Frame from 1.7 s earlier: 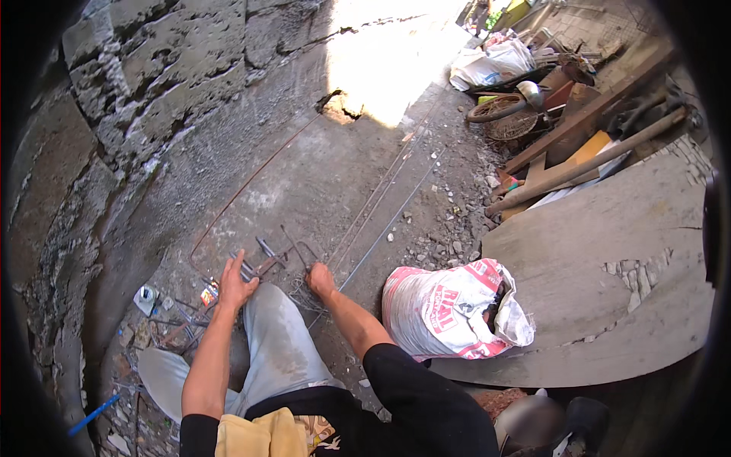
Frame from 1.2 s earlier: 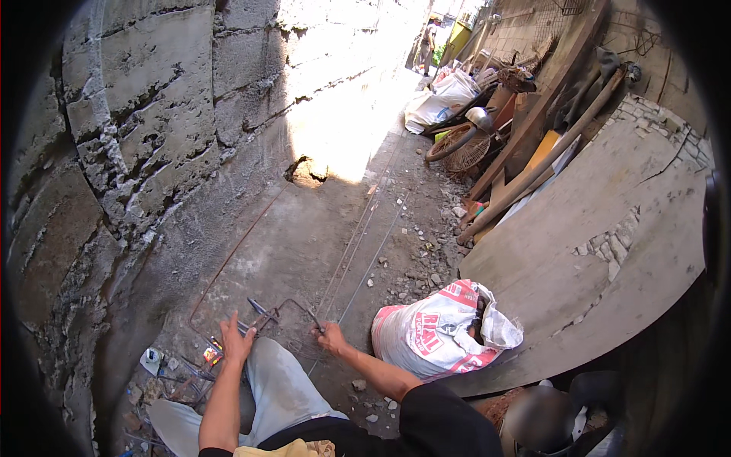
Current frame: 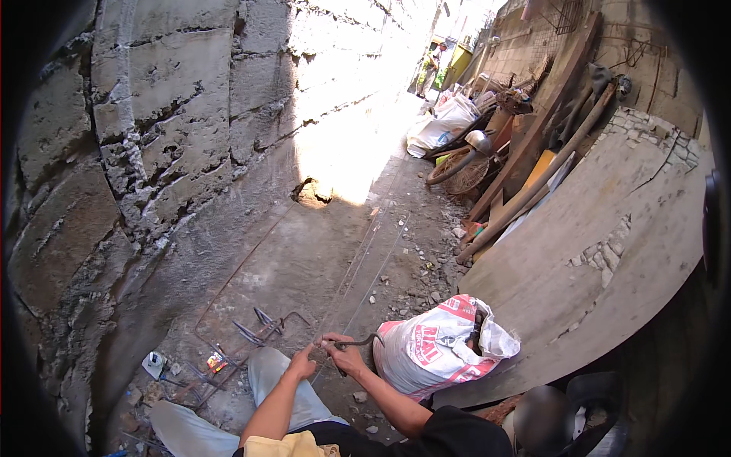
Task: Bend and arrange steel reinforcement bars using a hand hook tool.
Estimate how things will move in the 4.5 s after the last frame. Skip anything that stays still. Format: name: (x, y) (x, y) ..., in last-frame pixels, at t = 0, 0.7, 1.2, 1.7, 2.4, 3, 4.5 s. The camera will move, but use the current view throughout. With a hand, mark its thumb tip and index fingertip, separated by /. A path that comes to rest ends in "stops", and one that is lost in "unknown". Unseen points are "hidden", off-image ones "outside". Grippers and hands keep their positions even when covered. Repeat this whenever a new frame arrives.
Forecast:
metal hook tool with black handle: (352, 344) (300, 348) (292, 332) (295, 352) (302, 358) (282, 348) (265, 341)
rebar cage with steel stirrups: (217, 371) (217, 371) (217, 371) (217, 371) (203, 375) (203, 372) (194, 371)
thin tie wire: (318, 345) (257, 362) (261, 349) (275, 386) hidden hidden hidden
left hand: (312, 362)/(308, 346) (236, 332)/(242, 325) (245, 340)/(249, 337) (257, 366)/(271, 373) (263, 343)/(245, 321) (252, 335)/(243, 318) (247, 348)/(250, 326)
right hand: (322, 344)/(319, 340) (269, 375)/(266, 380) (277, 356)/(273, 354) (283, 396)/(289, 400) (287, 367)/(283, 369) (269, 367)/(269, 371) (252, 349)/(251, 352)

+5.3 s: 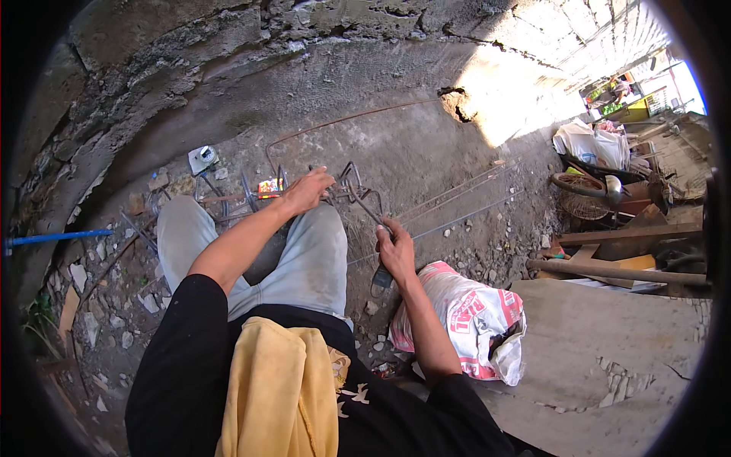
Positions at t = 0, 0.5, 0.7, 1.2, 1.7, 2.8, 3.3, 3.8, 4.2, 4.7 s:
metal hook tool with black handle: (376, 219) (378, 222) (382, 224) (383, 197) (380, 215) (385, 204) (388, 212) (391, 201) (402, 192) (410, 204)
left hand: (321, 189)/(333, 181) (320, 197)/(334, 186) (327, 192)/(332, 185) (326, 197)/(343, 186) (319, 199)/(350, 190) (331, 194)/(319, 153) (334, 200)/(326, 153) (336, 197)/(332, 154) stops
right hand: (382, 228)/(385, 220) (383, 228)/(382, 224) (384, 235)/(380, 231) (390, 206)/(394, 201) (387, 232)/(392, 224) (398, 213)/(402, 208) (398, 221)/(403, 216) (407, 208)/(405, 202) (409, 198)/(411, 191) (414, 199)/(416, 215)

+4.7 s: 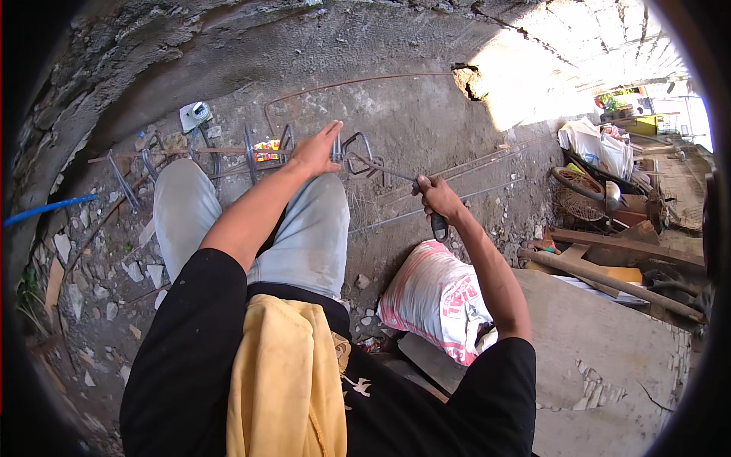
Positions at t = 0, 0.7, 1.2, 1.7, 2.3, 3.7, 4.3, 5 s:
metal hook tool with black handle: (412, 181) (396, 156) (379, 191) (406, 172) (370, 216) (393, 172) (393, 134) (369, 100)
left hand: (333, 170)/(336, 124) (332, 175)/(337, 124) (329, 172)/(336, 124) (331, 169)/(335, 122) (345, 165)/(330, 118) (141, 171)/(138, 159) (119, 178)/(124, 180) (125, 219)/(129, 221)
right hand: (417, 177)/(417, 193) (415, 171)/(417, 160) (389, 200)/(392, 189) (413, 173)/(419, 183) (377, 218)/(364, 238) (377, 168)/(381, 159) (384, 131)/(382, 136) (359, 102)/(363, 110)

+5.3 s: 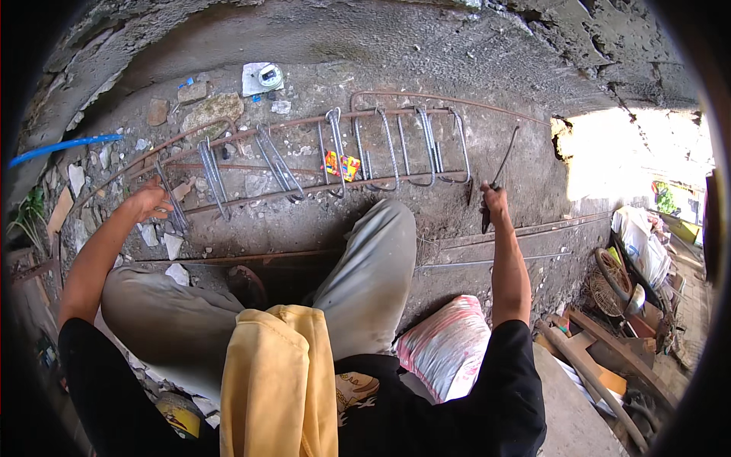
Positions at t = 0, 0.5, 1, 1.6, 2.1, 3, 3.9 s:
metal hook tool with black handle: (497, 179) (469, 219) (476, 223) stops
rebar cage with steel stirrups: (320, 158) (304, 160) (294, 160) (290, 163) (326, 154) (330, 157) (288, 167)
left hand: (169, 193)/(165, 181) (180, 213)/(181, 208) (167, 207)/(173, 207) (163, 207)/(163, 206) (168, 206)/(167, 210) (166, 205)/(168, 216) (153, 213)/(152, 218)
right hand: (484, 181)/(482, 190) (470, 187)/(474, 185) (325, 180)/(325, 179) (323, 173)/(325, 176) (317, 175)/(312, 167) (468, 145)/(467, 150) (464, 141)/(456, 161)

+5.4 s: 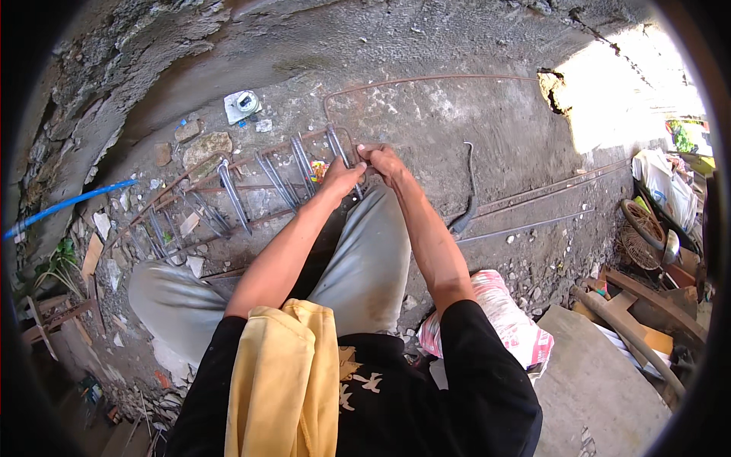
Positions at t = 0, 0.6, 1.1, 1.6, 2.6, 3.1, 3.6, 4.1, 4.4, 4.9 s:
thin tie wire: hidden hidden hidden hidden (416, 178) (398, 181) (372, 189) (380, 173) (401, 169) (367, 199)
left hand: (361, 166)/(356, 163) (358, 164)/(360, 172) (356, 163)/(360, 168) (357, 163)/(360, 164) (368, 166)/(369, 161) (367, 178)/(355, 164) (363, 139)/(367, 139) (350, 116)/(359, 106) (369, 132)/(375, 132) (349, 138)/(355, 153)
right hand: (359, 147)/(355, 157) (357, 148)/(358, 158) (359, 148)/(365, 148) (412, 148)/(413, 154) (424, 154)/(420, 164) (398, 158)/(395, 168) (394, 182)/(385, 184) (395, 190)/(388, 189) (433, 185)/(433, 182) (384, 212)/(379, 219)

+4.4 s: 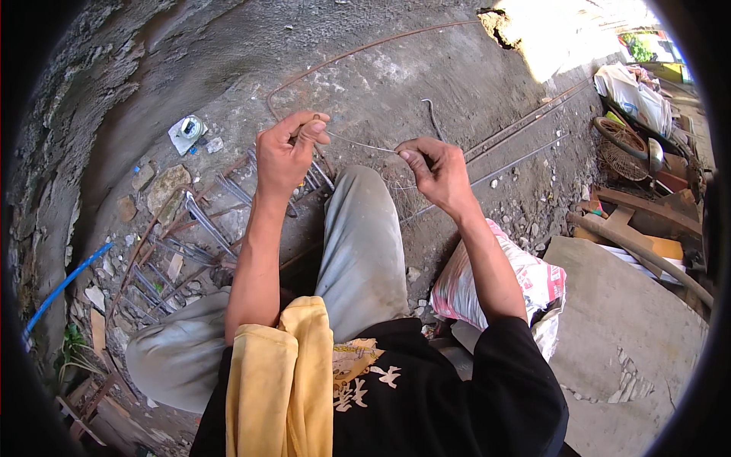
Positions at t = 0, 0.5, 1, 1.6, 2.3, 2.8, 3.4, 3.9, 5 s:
thin tie wire: (363, 145) (337, 186) (327, 137) (312, 120) (308, 127) (324, 127) (325, 138) (326, 148) (320, 146)
left hand: (319, 117)/(326, 115) (300, 129)/(311, 143) (325, 167)/(321, 162) (326, 150)/(325, 152) (331, 152)/(331, 150) (330, 148)/(332, 146) (322, 150)/(326, 157) (322, 153)/(320, 156) (327, 176)/(319, 188)
right hand: (402, 152)/(401, 149) (360, 194)/(357, 203) (331, 136)/(331, 139) (324, 133)/(322, 138) (323, 135)/(325, 138) (340, 137)/(340, 140) (333, 158)/(334, 159) (336, 155)/(337, 159) (330, 153)/(329, 152)

